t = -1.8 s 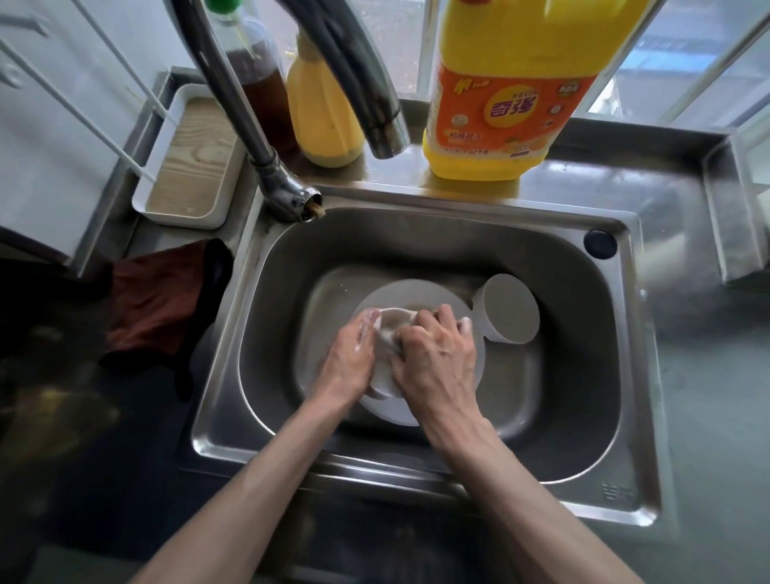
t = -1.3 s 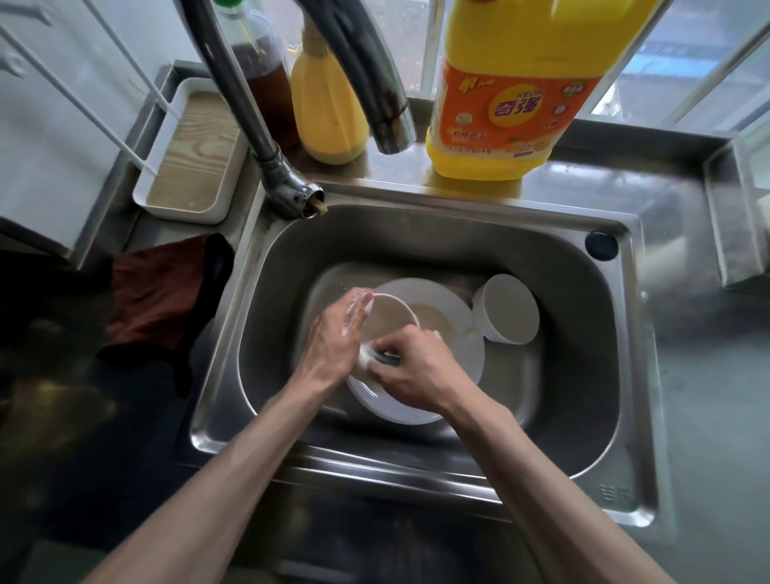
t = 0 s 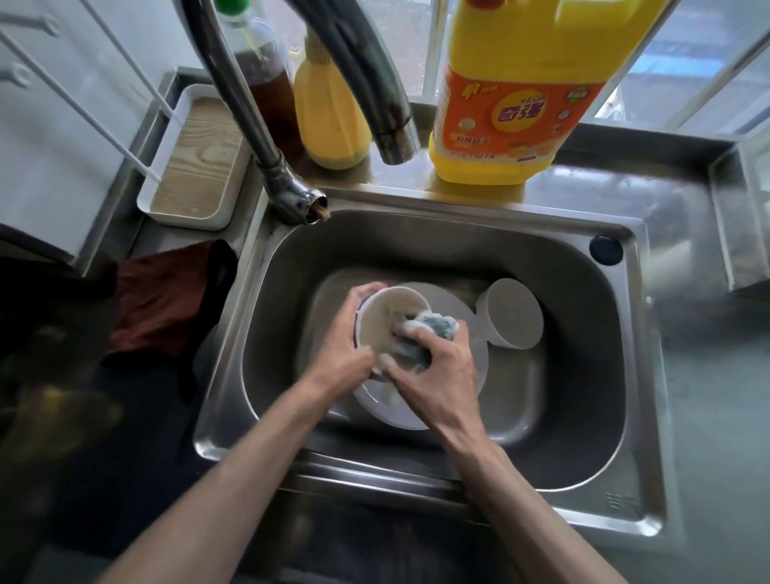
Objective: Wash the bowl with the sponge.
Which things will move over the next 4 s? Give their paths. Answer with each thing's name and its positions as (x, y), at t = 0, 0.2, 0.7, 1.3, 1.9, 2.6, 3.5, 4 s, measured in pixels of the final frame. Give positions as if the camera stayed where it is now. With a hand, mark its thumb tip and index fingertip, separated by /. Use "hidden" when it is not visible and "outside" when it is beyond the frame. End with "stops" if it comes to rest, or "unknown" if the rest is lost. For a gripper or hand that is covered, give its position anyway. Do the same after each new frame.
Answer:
small white bowl: (390, 325) (387, 348) (387, 361) (391, 350) (389, 357) (407, 347) (402, 357) (406, 348)
soapy green sponge: (426, 335) (414, 353) (409, 343) (430, 338) (402, 326) (440, 323) (410, 321) (436, 313)
left hand: (378, 357)/(386, 297) (367, 362)/(386, 315) (363, 354)/(385, 335) (368, 346)/(387, 324) (357, 343)/(382, 325) (392, 339)/(396, 322) (370, 345)/(382, 345) (392, 343)/(399, 339)
right hand: (387, 355)/(396, 325) (396, 362)/(425, 306) (416, 353)/(424, 330) (438, 317)/(433, 310) (395, 355)/(391, 308) (438, 336)/(436, 307) (427, 340)/(404, 317) (433, 334)/(423, 298)

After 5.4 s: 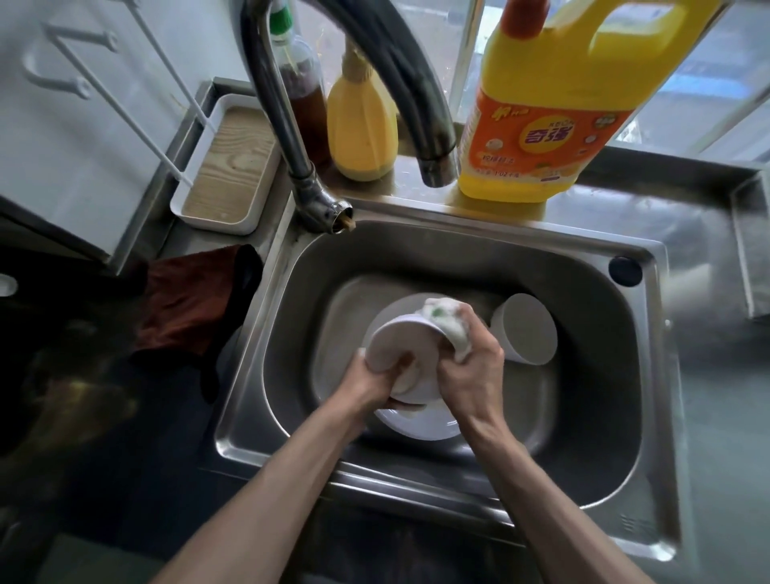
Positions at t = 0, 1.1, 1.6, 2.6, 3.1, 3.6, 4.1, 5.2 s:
small white bowl: (409, 355) (411, 353) (408, 357) (404, 356) (402, 360) (405, 345) (400, 340) (415, 345)
soapy green sponge: (446, 321) (453, 331) (443, 333) (431, 336) (419, 328) (431, 361) (430, 340) (446, 345)
left hand: (417, 356)/(412, 356) (411, 356)/(405, 353) (384, 336)/(394, 333) (374, 344)/(377, 351) (392, 341)/(399, 323) (389, 320)/(392, 279) (420, 302)/(411, 291) (430, 327)/(426, 285)
right hand: (436, 340)/(433, 307) (439, 351)/(441, 319) (435, 350)/(435, 314) (430, 378)/(419, 321) (413, 320)/(396, 306) (418, 318)/(408, 323) (433, 333)/(434, 296) (433, 310)/(413, 316)

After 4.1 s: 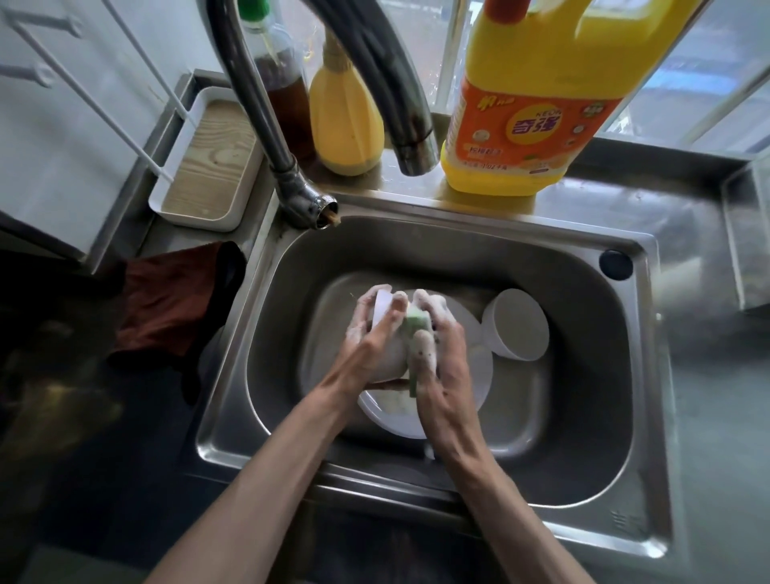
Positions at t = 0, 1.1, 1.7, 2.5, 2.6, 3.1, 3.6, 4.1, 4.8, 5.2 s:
small white bowl: (387, 337) (402, 342) (378, 323) (371, 321) (374, 326) (380, 324) (383, 347) (378, 331) (367, 313) (374, 310)
soapy green sponge: (417, 337) (435, 342) (413, 329) (424, 339) (431, 334) (420, 331) (402, 320) (403, 293) (411, 331) (419, 335)
left hand: (407, 298)/(398, 287) (415, 323)/(413, 280) (385, 280)/(382, 266) (354, 278)/(381, 274) (357, 284)/(388, 280) (368, 276)/(405, 291) (375, 288)/(419, 321) (368, 277)/(392, 283) (399, 295)/(394, 297) (409, 332)/(366, 263)
right hand: (420, 330)/(421, 292) (422, 307)/(402, 313) (404, 340)/(422, 290) (430, 342)/(418, 326) (439, 337)/(430, 324) (396, 336)/(402, 316) (396, 339)/(392, 322) (397, 305)/(393, 281) (399, 341)/(410, 309) (417, 323)/(408, 316)

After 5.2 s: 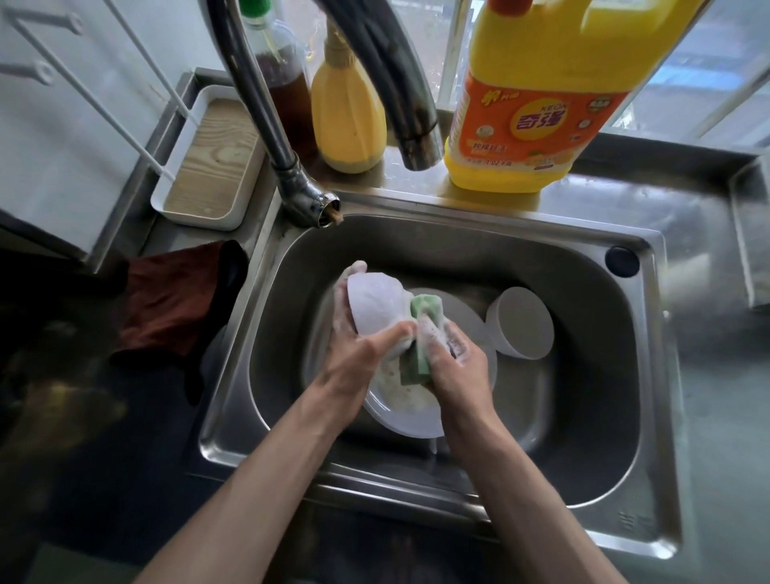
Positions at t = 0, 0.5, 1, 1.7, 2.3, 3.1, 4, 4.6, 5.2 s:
small white bowl: (378, 308) (399, 324) (385, 344) (418, 340) (393, 347) (391, 333) (403, 341) (398, 349) (504, 308)
soapy green sponge: (422, 334) (436, 327) (405, 310) (468, 315) (425, 318) (385, 375) (427, 335) (430, 357) (584, 310)
left hand: (412, 330)/(370, 262) (422, 374)/(419, 294) (405, 385)/(377, 385) (411, 344)/(368, 280) (380, 317)/(393, 311) (391, 298)/(400, 298) (394, 315)/(403, 304) (372, 336)/(409, 316) (487, 317)/(486, 287)
right hand: (420, 321)/(412, 315) (427, 301)/(414, 298) (397, 323)/(397, 290) (451, 337)/(459, 297) (424, 343)/(419, 310) (384, 392)/(388, 379) (409, 348)/(412, 330) (405, 368)/(419, 353) (567, 311)/(598, 278)

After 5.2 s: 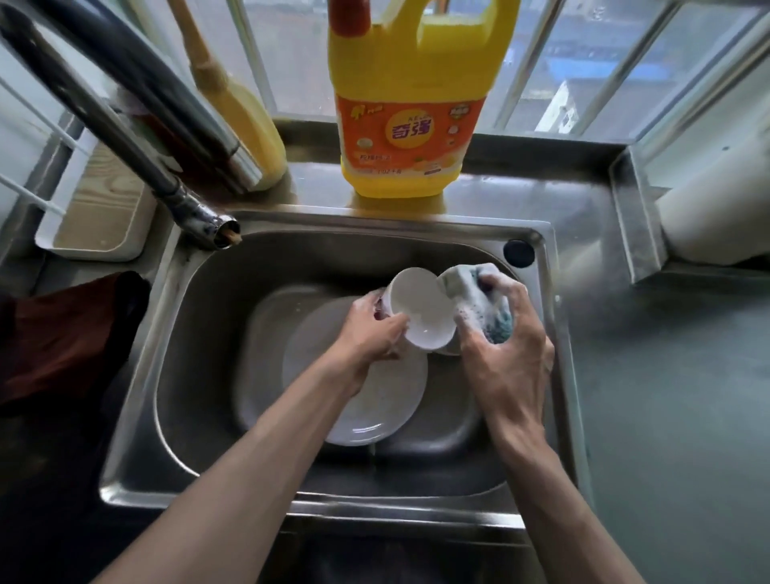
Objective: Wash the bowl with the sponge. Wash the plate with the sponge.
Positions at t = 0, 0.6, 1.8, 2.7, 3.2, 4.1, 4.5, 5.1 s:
small white bowl: (421, 308) (442, 317) (457, 322) stops
soapy green sponge: (478, 303) (485, 303) (403, 327) (352, 350) (292, 365) (333, 311) (287, 361) (371, 319)
white plate: (355, 371) (355, 371) (351, 369) (328, 358) (318, 334) (335, 378) (339, 369) (325, 359)
left hand: (403, 319)/(402, 289) (435, 313)/(427, 320) (301, 374)/(278, 369) (294, 334)/(303, 340) (261, 312)/(277, 311) (272, 325)/(298, 324) (258, 323)/(290, 330) (262, 320)/(280, 317)
right hand: (463, 306)/(487, 272) (474, 306)/(495, 273) (390, 345)/(415, 298) (351, 374)/(361, 331) (311, 394)/(313, 373) (339, 329)/(347, 331) (299, 379)/(302, 378) (375, 340)/(385, 337)

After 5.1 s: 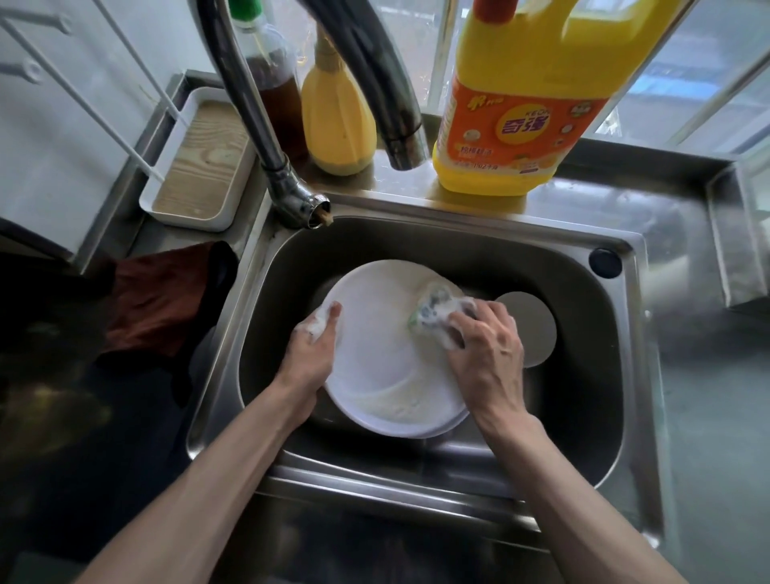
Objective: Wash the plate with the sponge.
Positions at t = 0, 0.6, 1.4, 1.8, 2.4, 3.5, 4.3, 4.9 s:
soapy green sponge: (439, 314) (376, 311) (411, 281) (410, 291) (406, 298) (421, 284) (441, 305) (429, 292)
white plate: (397, 348) (422, 352) (410, 356) (404, 354) (401, 357) (396, 357) (376, 337) (394, 370)
left hand: (338, 303)/(351, 302) (348, 293)/(372, 296) (361, 319)/(364, 307) (362, 321)/(360, 303) (372, 331)/(368, 303) (371, 334)/(365, 305) (347, 324)/(336, 301) (354, 331)/(358, 325)
right hand: (441, 335)/(452, 333) (385, 326)/(390, 331) (407, 296)/(419, 301) (413, 302)/(421, 284) (404, 304)/(411, 304) (422, 294)/(430, 281) (438, 317)/(445, 303) (431, 315)/(425, 283)

